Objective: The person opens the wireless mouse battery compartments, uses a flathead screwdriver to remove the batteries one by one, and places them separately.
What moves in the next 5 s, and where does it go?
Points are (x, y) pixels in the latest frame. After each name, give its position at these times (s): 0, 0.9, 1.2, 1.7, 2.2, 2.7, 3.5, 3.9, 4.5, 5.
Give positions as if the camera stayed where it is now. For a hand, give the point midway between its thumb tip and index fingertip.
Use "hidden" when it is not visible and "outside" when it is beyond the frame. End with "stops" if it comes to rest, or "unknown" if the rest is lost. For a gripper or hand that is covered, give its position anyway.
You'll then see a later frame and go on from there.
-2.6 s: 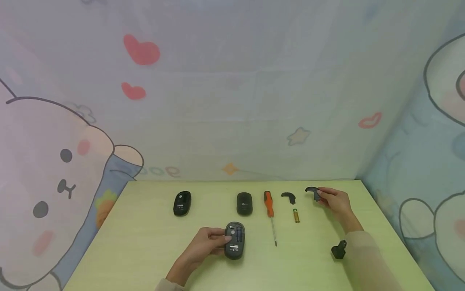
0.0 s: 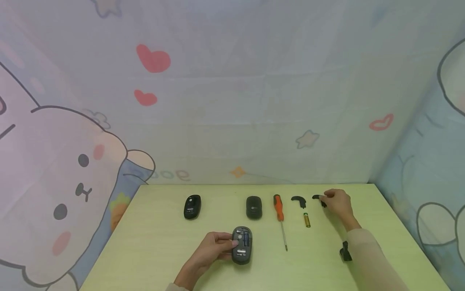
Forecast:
orange-handled screwdriver: (280, 218) (280, 218) (280, 218) (280, 218) (280, 218) (281, 218) (282, 212) (281, 211) (280, 206) (279, 202)
right hand: (316, 192) (290, 190) (282, 193) (275, 198) (274, 201) (275, 209) (274, 202) (273, 199) (273, 192) (274, 186)

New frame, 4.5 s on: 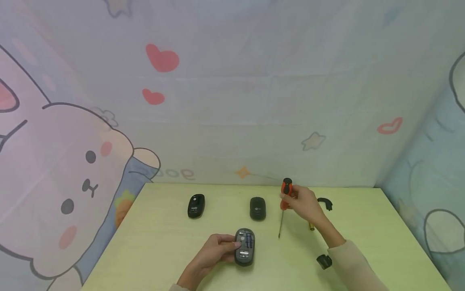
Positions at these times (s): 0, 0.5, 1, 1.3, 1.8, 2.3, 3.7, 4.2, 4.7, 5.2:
orange-handled screwdriver: (284, 207) (283, 203) (281, 201) (279, 201) (276, 205) (270, 208) (260, 221) (261, 221) (267, 218) (270, 211)
right hand: (277, 193) (278, 186) (278, 188) (276, 189) (275, 193) (270, 196) (256, 214) (260, 212) (267, 203) (270, 200)

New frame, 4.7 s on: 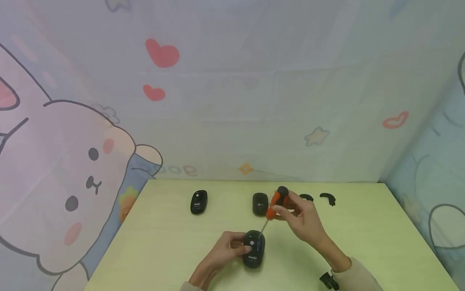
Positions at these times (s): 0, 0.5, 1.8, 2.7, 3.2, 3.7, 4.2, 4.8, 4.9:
gray wireless mouse: (254, 249) (254, 240) (254, 239) (252, 238) (251, 238) (251, 244) (253, 250) (257, 255) (257, 255)
orange-handled screwdriver: (270, 215) (273, 208) (270, 225) (272, 221) (267, 224) (271, 216) (273, 205) stops
blue battery: (259, 243) (259, 234) (259, 233) (256, 231) (255, 231) (256, 239) (259, 245) (264, 252) (263, 251)
left hand: (251, 236) (250, 228) (251, 227) (249, 225) (248, 226) (249, 230) (252, 237) (256, 241) (256, 241)
right hand: (270, 200) (273, 196) (269, 219) (273, 217) (268, 219) (271, 202) (271, 190) (267, 188) (267, 189)

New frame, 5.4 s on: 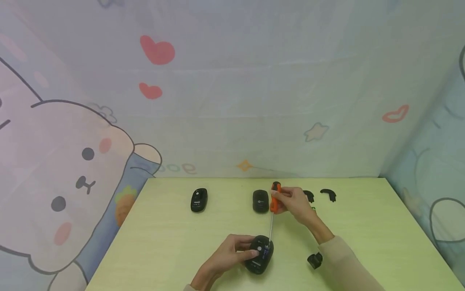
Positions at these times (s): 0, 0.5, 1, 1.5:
gray wireless mouse: (259, 254) (253, 249) (247, 248) (246, 250)
orange-handled screwdriver: (274, 210) (282, 207) (284, 209) (286, 210)
blue battery: (266, 251) (259, 245) (253, 244) (252, 246)
left hand: (257, 240) (251, 236) (245, 236) (244, 237)
right hand: (268, 189) (278, 184) (283, 189) (284, 187)

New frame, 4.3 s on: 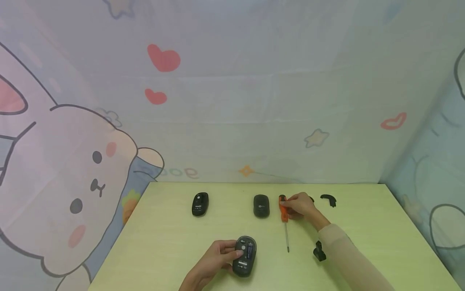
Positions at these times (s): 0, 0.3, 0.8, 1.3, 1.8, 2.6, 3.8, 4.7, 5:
blue battery: (250, 251) (250, 250) (250, 248) (251, 245) (251, 244) (250, 243) (252, 242) stops
right hand: (279, 200) (280, 201) (280, 198) (273, 199) (264, 208) (251, 226) (248, 234) stops

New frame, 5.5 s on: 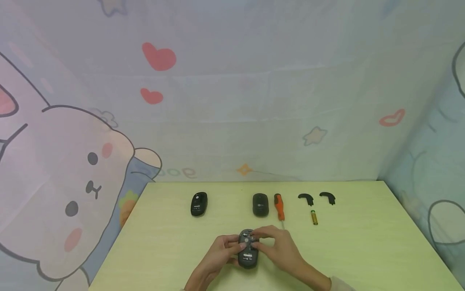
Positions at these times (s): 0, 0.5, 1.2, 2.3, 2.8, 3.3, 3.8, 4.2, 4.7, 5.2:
blue battery: (254, 239) (255, 240) (259, 234) (285, 225) (311, 217) (329, 215) (336, 217) stops
right hand: (249, 233) (250, 233) (255, 225) (280, 215) (305, 208) (322, 206) (327, 209) stops

